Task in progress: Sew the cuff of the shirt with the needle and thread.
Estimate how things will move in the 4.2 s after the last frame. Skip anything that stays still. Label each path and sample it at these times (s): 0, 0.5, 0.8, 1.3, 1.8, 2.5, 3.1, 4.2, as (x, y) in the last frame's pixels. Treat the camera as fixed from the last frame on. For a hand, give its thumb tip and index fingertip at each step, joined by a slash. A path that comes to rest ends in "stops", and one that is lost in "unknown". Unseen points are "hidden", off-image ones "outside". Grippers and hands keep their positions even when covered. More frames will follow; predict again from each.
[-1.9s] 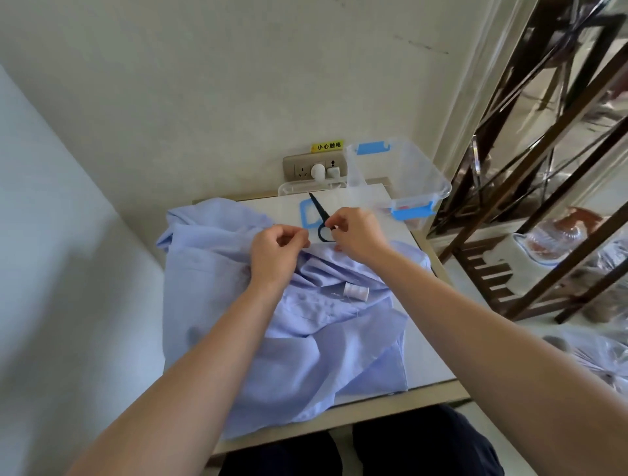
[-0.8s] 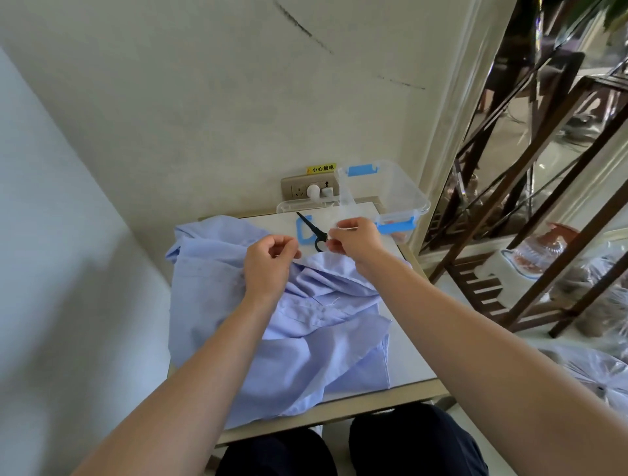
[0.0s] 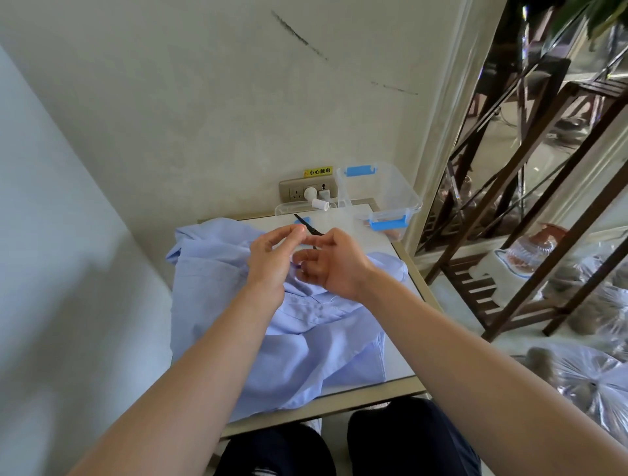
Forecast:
sewing needle: (303, 231) (312, 238) (319, 245) (318, 248) (320, 254) (325, 253) (325, 257) (321, 266)
length of white thread: (305, 238) (307, 238) (311, 243) (315, 250) (319, 259) (313, 254) (326, 266) (319, 268)
left hand: (304, 227)/(306, 231) (297, 233)/(304, 234) (299, 245)/(307, 238) (314, 249)/(314, 245) (321, 264)/(316, 265) (298, 250)/(309, 255) (327, 264)/(331, 266) (312, 261)/(306, 266)
right hand: (316, 245)/(291, 245) (313, 242)/(317, 244) (323, 246)/(326, 247) (323, 250)/(326, 253) (321, 254)/(323, 256) (330, 252)/(329, 254) (327, 255)/(328, 258) (326, 264)/(325, 268)

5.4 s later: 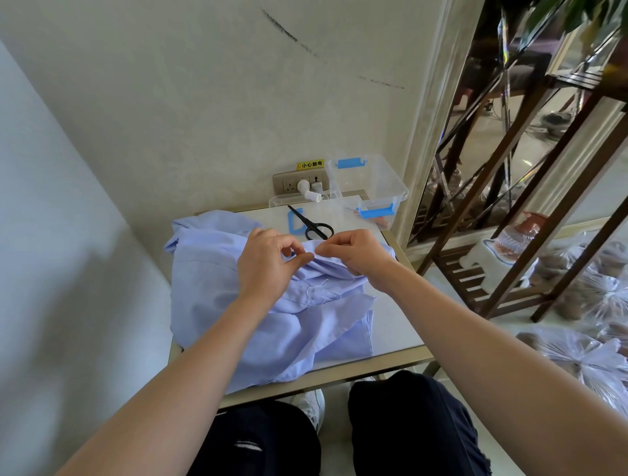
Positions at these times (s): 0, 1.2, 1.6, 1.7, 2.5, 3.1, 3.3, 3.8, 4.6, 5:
sewing needle: (315, 250) (309, 246) (319, 260) (317, 266) (315, 288) (332, 285) (327, 287) (322, 297) (325, 303) (324, 305)
length of white thread: (314, 255) (305, 248) (278, 262) (272, 265) (280, 279) (289, 290) (282, 297) (322, 306) (322, 309) (310, 306)
left hand: (314, 252)/(302, 256) (277, 244)/(278, 240) (209, 267)/(220, 255) (201, 275)/(209, 259) (238, 278)/(238, 262) (225, 289)/(248, 295) (218, 300)/(240, 301) (311, 300)/(326, 319) (314, 288)/(323, 281) (274, 294)/(293, 306)
right hand: (321, 250)/(320, 253) (314, 245)/(313, 249) (323, 257)/(324, 264) (322, 263)/(322, 270) (319, 283)/(321, 292) (340, 284)/(334, 286) (334, 286)/(330, 293) (324, 293)/(326, 301) (327, 297)/(330, 309) (327, 303)/(333, 314)

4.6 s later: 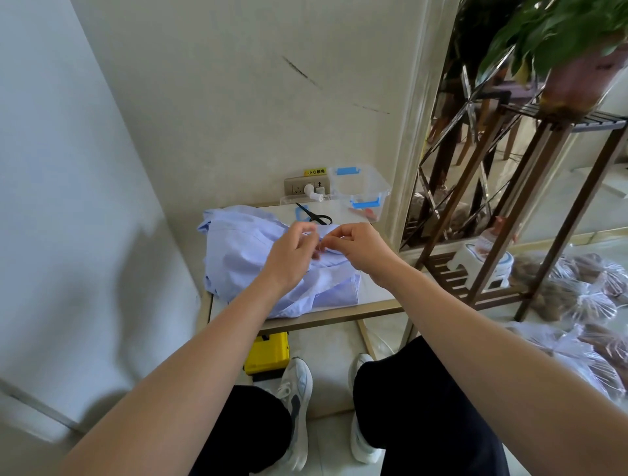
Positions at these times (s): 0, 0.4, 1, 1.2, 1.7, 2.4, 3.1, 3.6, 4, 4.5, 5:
sewing needle: (321, 242) (320, 246) (330, 247) (324, 249) (339, 224) (362, 218) (311, 302) (324, 272) (342, 265) (348, 275) (347, 263)
length of white thread: (319, 248) (310, 249) (327, 259) (324, 254) (333, 238) (358, 254) (330, 292) (347, 298) (360, 306) (359, 317) (368, 311)
left hand: (314, 232)/(320, 232) (286, 241)/(298, 251) (273, 243)/(274, 227) (320, 244)/(329, 239) (313, 240)/(326, 256) (302, 271)/(317, 282) (291, 288)/(299, 279) (296, 284)/(295, 295) (330, 332)/(333, 340) (301, 357)/(301, 358) (312, 289)/(302, 280)
right hand: (322, 239)/(324, 247) (322, 246)/(326, 252) (329, 245)/(333, 253) (325, 245)/(331, 255) (347, 216)/(356, 219) (380, 225)/(364, 220) (309, 302)/(325, 304) (325, 273)/(329, 279) (345, 263)/(344, 270) (354, 276)/(367, 282) (337, 277)/(341, 270)

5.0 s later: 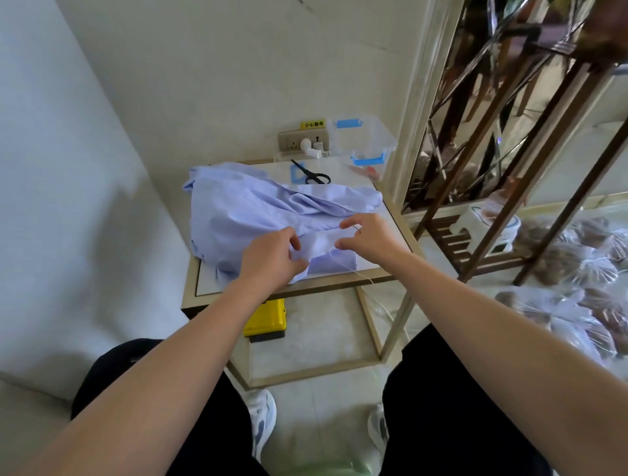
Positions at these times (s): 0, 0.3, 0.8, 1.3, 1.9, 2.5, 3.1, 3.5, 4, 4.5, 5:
light blue shirt: (273, 225) (273, 218) (272, 213) (273, 215) (273, 214) (275, 212) (277, 211) (274, 215) stops
sewing needle: (346, 226) (345, 219) (344, 208) (341, 229) (342, 229) (360, 197) (348, 200) (348, 196) (348, 191) (334, 191) (337, 190)
length of white thread: (368, 279) (359, 277) (358, 263) (359, 267) (359, 266) (360, 249) (361, 252) (369, 258) (373, 250) (372, 250) (370, 255)
left hand: (307, 255)/(296, 245) (304, 239)/(300, 243) (290, 211)/(279, 231) (287, 218)/(282, 232) (316, 217)/(309, 226) (334, 206)/(339, 204) (330, 213)/(345, 197) (323, 201)/(330, 205) (319, 195)/(321, 203) (327, 188)/(326, 200) (323, 195)/(325, 207)
right hand: (334, 242)/(339, 234) (325, 242)/(330, 228) (344, 204)/(348, 210) (341, 229)/(348, 230) (338, 233)/(347, 236) (347, 212)/(350, 215) (344, 200)/(349, 208) (374, 213)/(376, 217) (348, 187)/(355, 197) (331, 193)/(334, 198) (328, 201)/(332, 204)

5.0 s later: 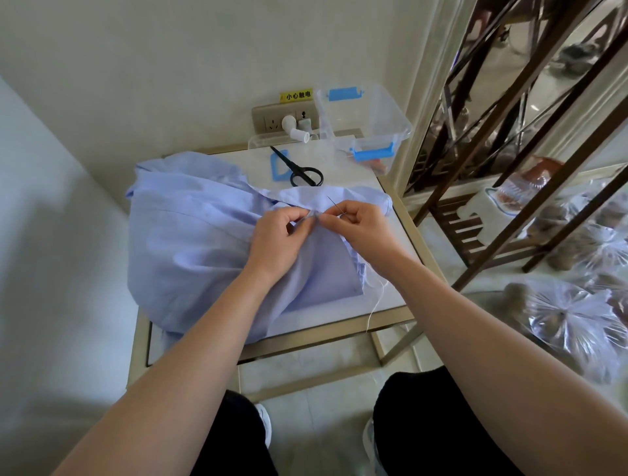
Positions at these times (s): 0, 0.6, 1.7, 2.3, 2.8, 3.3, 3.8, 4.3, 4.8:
sewing needle: (333, 203) (329, 203) (317, 199) (317, 200) (316, 201) (316, 202) (312, 221) stops
left hand: (314, 213)/(317, 225) (311, 215)/(314, 225) (304, 214)/(307, 217) (304, 215)/(305, 219) (304, 217)/(307, 221) (309, 218)/(309, 222) (293, 216)/(296, 221) (297, 218)/(300, 222) (299, 219)/(301, 226)
right hand: (322, 218)/(327, 222) (322, 217)/(322, 217) (313, 213)/(313, 215) (314, 215)/(316, 220) (316, 215)/(314, 217) (317, 215)/(317, 220) (325, 220)/(314, 221) (320, 232)/(309, 227) (324, 236)/(309, 231)

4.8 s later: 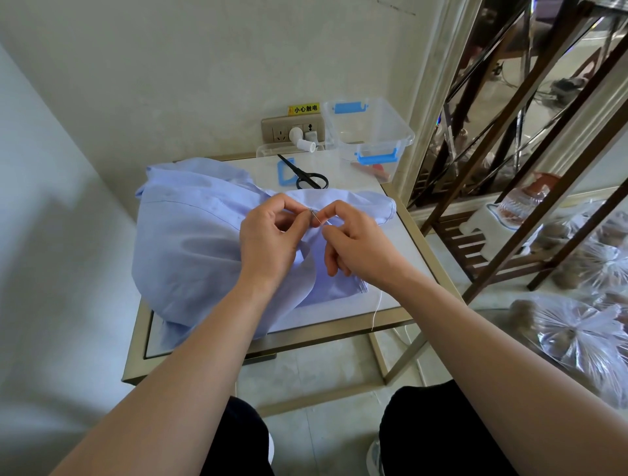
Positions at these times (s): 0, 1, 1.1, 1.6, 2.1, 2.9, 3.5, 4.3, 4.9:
sewing needle: (319, 219) (318, 219) (318, 220) (316, 214) (319, 213) (322, 214) (328, 214) (340, 211) (340, 204)
length of white thread: (380, 296) (380, 295) (381, 295) (381, 296) (379, 295) (377, 295) (376, 288) (362, 244) (359, 244)
left hand: (306, 213)/(308, 220) (304, 210)/(305, 217) (304, 213)/(305, 217) (301, 210)/(301, 214) (312, 213)/(313, 218) (318, 215)/(323, 221) (324, 220)/(330, 222) stops
right hand: (330, 231)/(316, 225) (326, 225)/(312, 217) (327, 227)/(313, 218) (325, 220)/(324, 223) (326, 217)/(325, 221) (324, 215)/(327, 217) (329, 209)/(330, 220) (343, 209)/(345, 216) (332, 223)/(336, 228)

